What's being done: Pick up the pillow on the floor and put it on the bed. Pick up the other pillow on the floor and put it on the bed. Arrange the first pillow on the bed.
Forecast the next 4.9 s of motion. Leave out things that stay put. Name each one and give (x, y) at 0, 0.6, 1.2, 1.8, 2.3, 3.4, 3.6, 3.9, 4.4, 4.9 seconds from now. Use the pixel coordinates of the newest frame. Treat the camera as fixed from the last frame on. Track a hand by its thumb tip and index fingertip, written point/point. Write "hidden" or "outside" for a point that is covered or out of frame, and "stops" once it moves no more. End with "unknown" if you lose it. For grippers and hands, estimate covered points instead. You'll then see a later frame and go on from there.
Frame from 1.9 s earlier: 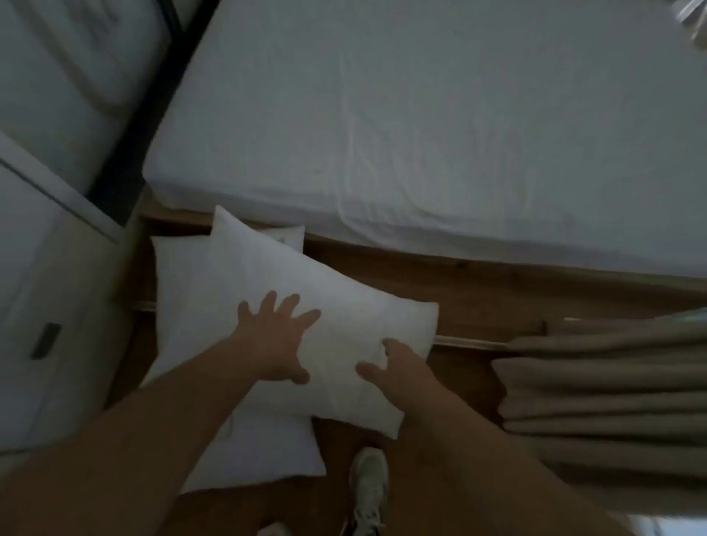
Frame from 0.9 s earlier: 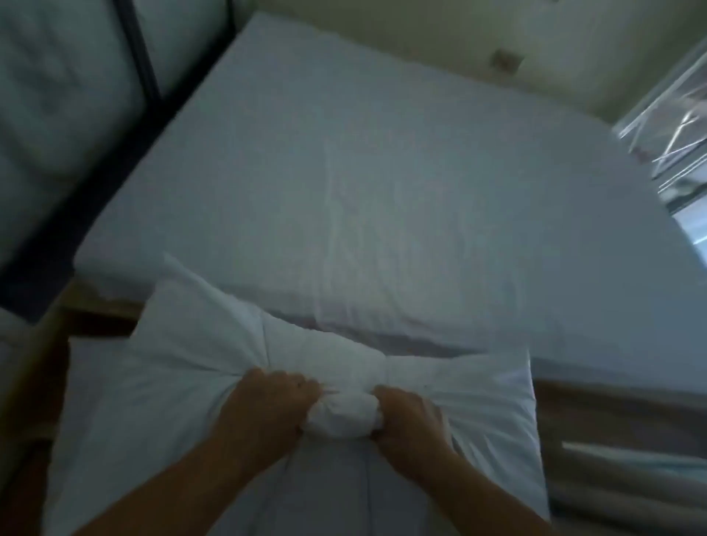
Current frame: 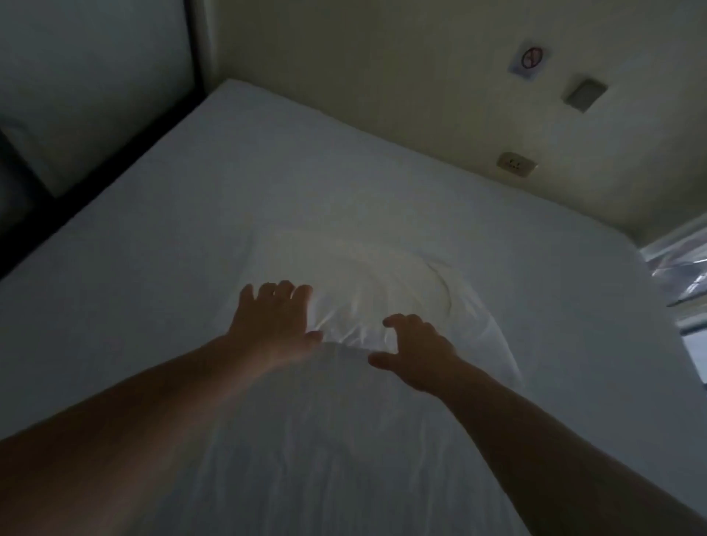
white pillow: (370, 307) (268, 408) hidden hidden hidden hidden hidden hidden hidden hidden
white pillow: outside outside outside outside outside (171, 347) (176, 337) (180, 331) (174, 349) (162, 290)
left hand: (321, 328)/(307, 283) (60, 446)/(50, 411) outside outside outside (146, 310)/(98, 288) (154, 301)/(120, 290) (158, 303)/(128, 294) (137, 312)/(124, 312) (98, 255)/(105, 270)
right hand: (370, 353)/(385, 316) (125, 438)/(146, 394) outside outside outside (145, 286)/(148, 246) (157, 279)/(163, 255) (160, 283)/(167, 263) (154, 286)/(174, 272) (128, 204)/(150, 201)

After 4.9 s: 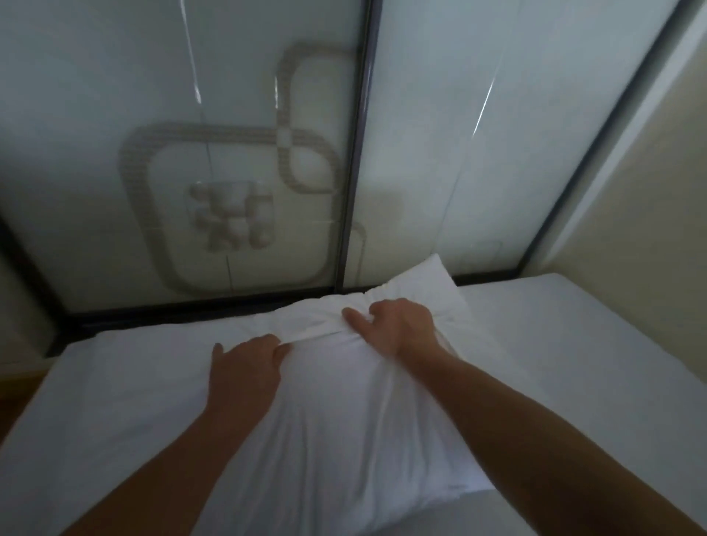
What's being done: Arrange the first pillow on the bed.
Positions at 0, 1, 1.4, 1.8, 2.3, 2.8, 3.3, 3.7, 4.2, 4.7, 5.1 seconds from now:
white pillow: (320, 409) (469, 350) (459, 342) (446, 346) (455, 350) (494, 374) (575, 323) (573, 334) (571, 345) (574, 340) (579, 341)
left hand: (279, 337)/(276, 353) (459, 360)/(433, 328) (475, 372)/(438, 343) (466, 374)/(439, 351) (465, 358)/(435, 341) (454, 381)/(431, 365) (520, 322)/(518, 320) (530, 346)/(460, 332) (510, 333)/(452, 320) (561, 382)/(520, 323) (560, 360)/(510, 313)
right hand: (344, 313)/(372, 325) (502, 338)/(507, 320) (501, 347)/(514, 336) (495, 358)/(511, 344) (493, 347)/(505, 338) (512, 325)/(517, 343) (590, 252)/(590, 276) (587, 300)/(586, 295) (590, 295)/(590, 294) (570, 304)/(566, 292) (583, 299)/(579, 288)

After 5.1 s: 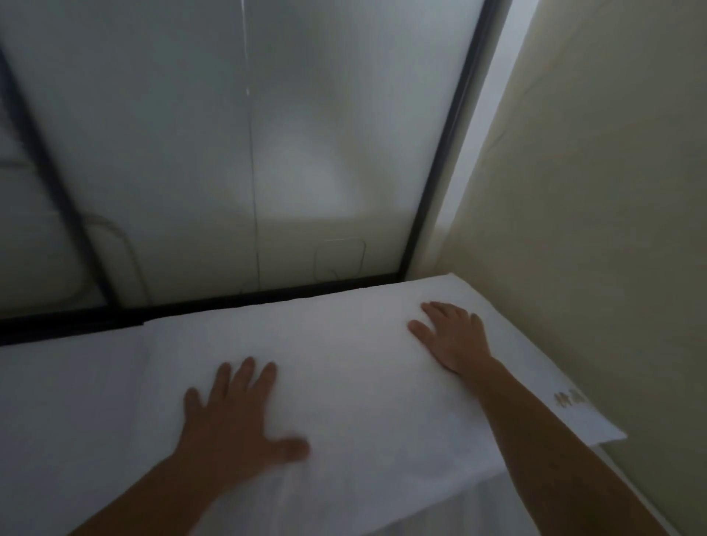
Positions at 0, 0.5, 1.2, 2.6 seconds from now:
white pillow: (353, 403) (357, 392) (390, 390) (369, 415)
left hand: (311, 442)/(270, 354) (276, 424)/(275, 418) (320, 364)/(291, 321) (266, 513)/(239, 426)
right hand: (413, 321)/(423, 303) (428, 307)/(435, 342) (449, 278)/(454, 308) (423, 354)/(444, 330)

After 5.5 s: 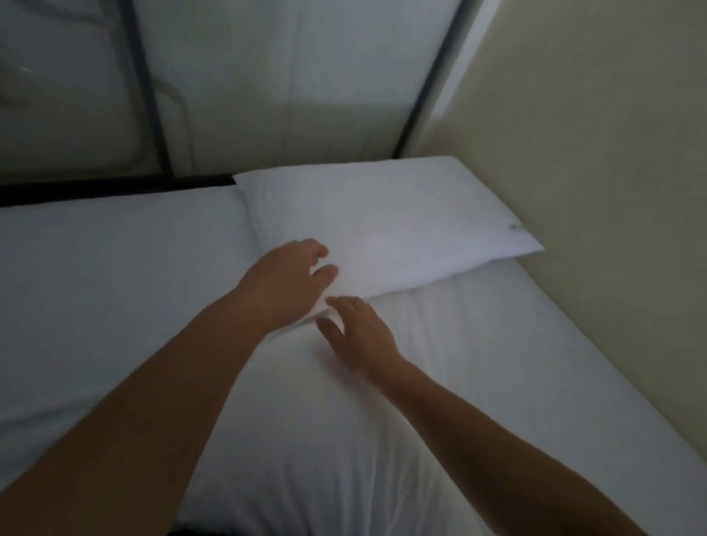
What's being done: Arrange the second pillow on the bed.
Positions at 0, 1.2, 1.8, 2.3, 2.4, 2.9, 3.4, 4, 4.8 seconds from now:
white pillow: (315, 437) outside (116, 391) (153, 367) (160, 365) (146, 383) (120, 384) (84, 485) (104, 471)
left hand: (335, 264)/(327, 250) (315, 469)/(294, 466) outside (101, 402)/(94, 323) (110, 394)/(101, 321) (14, 458)/(53, 398) outside outside (53, 481)/(68, 385)
right hand: (317, 319)/(326, 298) (400, 494)/(401, 507) (146, 290)/(180, 325) (254, 322)/(292, 298) (241, 314)/(288, 288) (181, 535)/(204, 416) (204, 462)/(200, 435) (214, 325)/(221, 293) (163, 432)/(218, 395)

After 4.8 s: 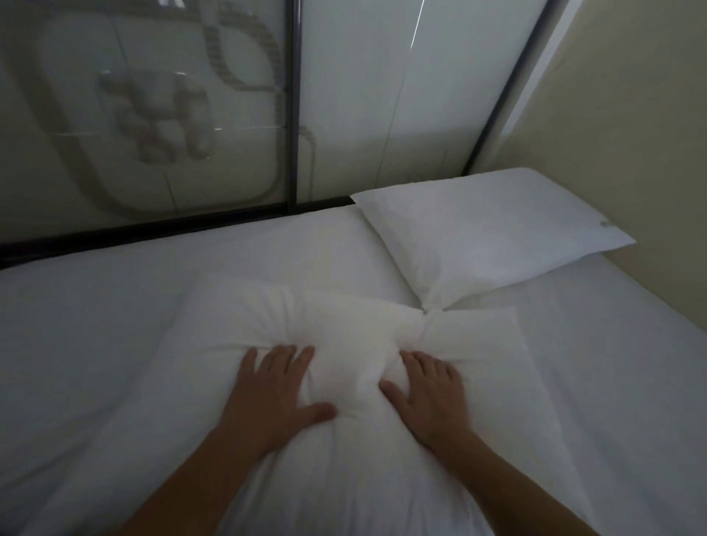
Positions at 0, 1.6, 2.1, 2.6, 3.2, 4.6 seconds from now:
white pillow: (337, 414) (220, 283) (222, 302) (255, 277) (223, 275) (244, 282)
left hand: (333, 407)/(310, 348) (181, 264)/(167, 247) (125, 325)/(77, 318) (129, 257)/(66, 271) (149, 267)/(117, 253) (159, 298)/(142, 278)
right hand: (383, 382)/(403, 360) (272, 243)/(280, 224) (342, 229)/(368, 237) (362, 216)/(386, 219) (276, 223)/(288, 208) (332, 261)/(343, 243)

